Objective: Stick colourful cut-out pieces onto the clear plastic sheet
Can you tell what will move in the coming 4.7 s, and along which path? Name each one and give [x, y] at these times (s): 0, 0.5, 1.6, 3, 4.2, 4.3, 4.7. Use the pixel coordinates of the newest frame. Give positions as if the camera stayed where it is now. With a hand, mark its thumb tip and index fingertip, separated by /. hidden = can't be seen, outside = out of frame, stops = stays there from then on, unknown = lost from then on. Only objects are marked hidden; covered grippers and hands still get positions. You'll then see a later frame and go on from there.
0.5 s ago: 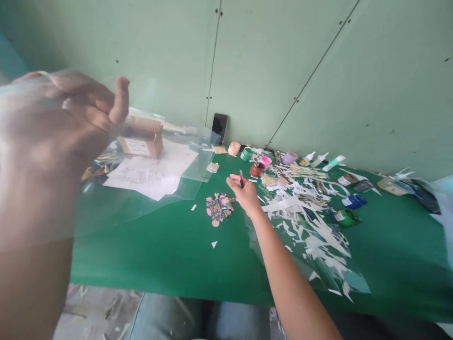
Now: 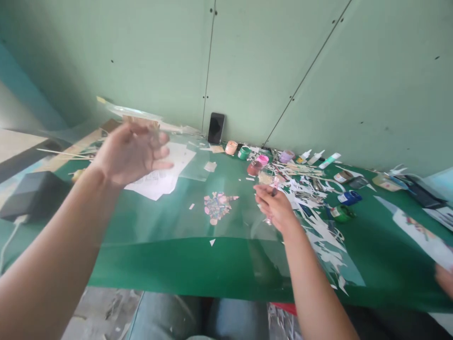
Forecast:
clear rectangular plastic sheet: [180, 189] [213, 212] stops
dark red pencil: [273, 193] [271, 202] [293, 283] outside [287, 206] [260, 220] [258, 221]
glossy clear plastic film: [308, 250] [308, 250] [300, 253] [407, 239] [332, 201] stops
left hand: [148, 130]/[149, 139] [177, 177]/[177, 173] [217, 224]/[215, 207] [215, 221]/[211, 216] [210, 220]/[210, 213] [210, 220]/[210, 214] [200, 213]/[201, 208]
right hand: [253, 190]/[254, 191] [257, 204]/[258, 203] [287, 289]/[283, 265] [434, 236]/[435, 237] [278, 206]/[276, 209] [263, 214]/[258, 211] [255, 219]/[253, 221]

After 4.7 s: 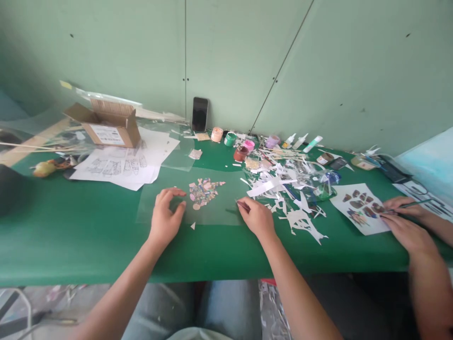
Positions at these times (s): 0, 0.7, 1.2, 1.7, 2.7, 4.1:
clear rectangular plastic sheet: [195, 198] [199, 195] [192, 196] [201, 193] [205, 195] [200, 192]
dark red pencil: [243, 206] [247, 209] [248, 213] [222, 224] stops
left hand: [182, 201]/[184, 196] [154, 197]/[146, 195] [136, 211]/[127, 202] [176, 207]/[182, 201] [192, 191]/[188, 189] [117, 173]/[115, 170]
right hand: [241, 204]/[239, 207] [243, 203]/[239, 204] [243, 206]/[239, 202] [214, 222]/[215, 217] [222, 220]/[214, 215] [219, 220]/[216, 211]

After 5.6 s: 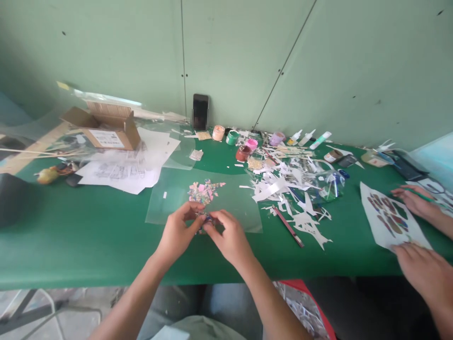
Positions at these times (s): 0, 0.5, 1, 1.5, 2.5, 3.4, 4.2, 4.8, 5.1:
small squarish colourful cut-out: [205, 221] [209, 223] [237, 218] [259, 222] [256, 234] [220, 229] [151, 237] [147, 239] [150, 237]
left hand: [205, 216]/[203, 210] [157, 211]/[160, 204] [160, 215]/[161, 206] [157, 213]/[164, 207] [158, 216]/[158, 199] [148, 216]/[158, 212] [151, 221]/[159, 214] [158, 225]/[157, 216] [158, 225]/[158, 215]
right hand: [207, 223]/[205, 220] [210, 220]/[209, 221] [247, 213]/[244, 215] [264, 208]/[262, 214] [257, 213]/[257, 217] [234, 216]/[236, 210] [166, 219]/[165, 218] [163, 224]/[159, 213] [168, 238]/[166, 219]

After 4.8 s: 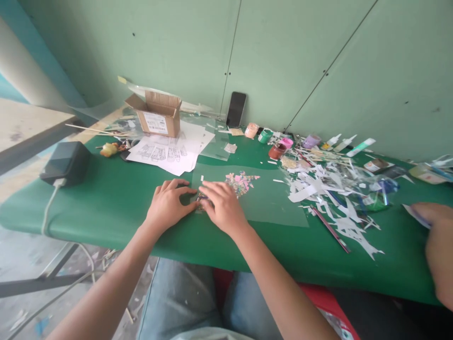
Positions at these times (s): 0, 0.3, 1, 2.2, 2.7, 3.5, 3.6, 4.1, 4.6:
small squarish colourful cut-out: [202, 200] [204, 199] [216, 216] stops
spiky pink colourful cut-out: [239, 185] [239, 185] [239, 185] [239, 185] [239, 185] [261, 205] [258, 204] [257, 199] [265, 202]
left hand: [195, 201]/[194, 193] [196, 201]/[195, 193] [191, 192]/[191, 187] unknown
right hand: [203, 199]/[198, 189] [206, 214]/[203, 196] [213, 231]/[212, 209] [220, 230]/[217, 205] [249, 189]/[258, 173] [258, 181]/[267, 165] [254, 189]/[264, 174] [266, 179]/[265, 172] [310, 226]/[294, 224]

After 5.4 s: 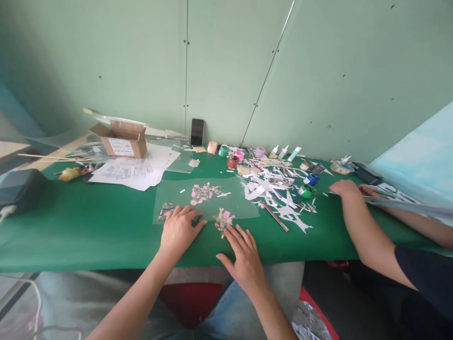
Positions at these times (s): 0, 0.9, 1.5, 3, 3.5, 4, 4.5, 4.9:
spiky pink colourful cut-out: [224, 221] [220, 249] [196, 211] [189, 204] [186, 209] [187, 206] stops
left hand: [202, 220]/[200, 216] [198, 218]/[197, 220] [194, 245]/[197, 227] [195, 230]/[197, 214] stops
right hand: [220, 249]/[221, 231] [229, 244]/[233, 245] [192, 199]/[188, 198] [186, 203]/[182, 194] [191, 201]/[180, 197] [192, 202]/[187, 192] [199, 201]/[192, 199] [202, 203]/[200, 191]

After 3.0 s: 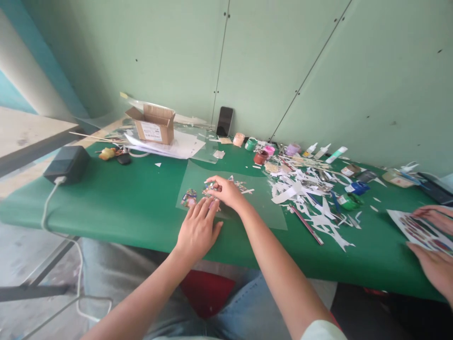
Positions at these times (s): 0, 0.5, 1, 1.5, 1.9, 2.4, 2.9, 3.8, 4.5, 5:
clear rectangular plastic sheet: [232, 195] [232, 195] [232, 195] [232, 195] [232, 195] [232, 195] [234, 199] [227, 209] [224, 187] [223, 191]
spiky pink colourful cut-out: [211, 194] [209, 198] [210, 196] [212, 194] [213, 195] [212, 196] [212, 198] [208, 213] [206, 194] [207, 193]
left hand: [217, 222]/[220, 205] [219, 224]/[218, 208] [219, 223]/[218, 208] [219, 223]/[219, 207] [219, 223]/[219, 208] [218, 222]/[215, 203] [218, 224]/[219, 209] [208, 232]/[211, 229] [206, 203]/[208, 204] [208, 206]/[207, 205]
right hand: [209, 192]/[206, 183] [215, 190]/[204, 185] [215, 192]/[211, 181] [222, 192]/[215, 188] [224, 194]/[223, 182] [218, 207]/[217, 187] [216, 191]/[204, 191] [251, 259]/[240, 256] [238, 194]/[238, 186] [248, 205]/[249, 203]

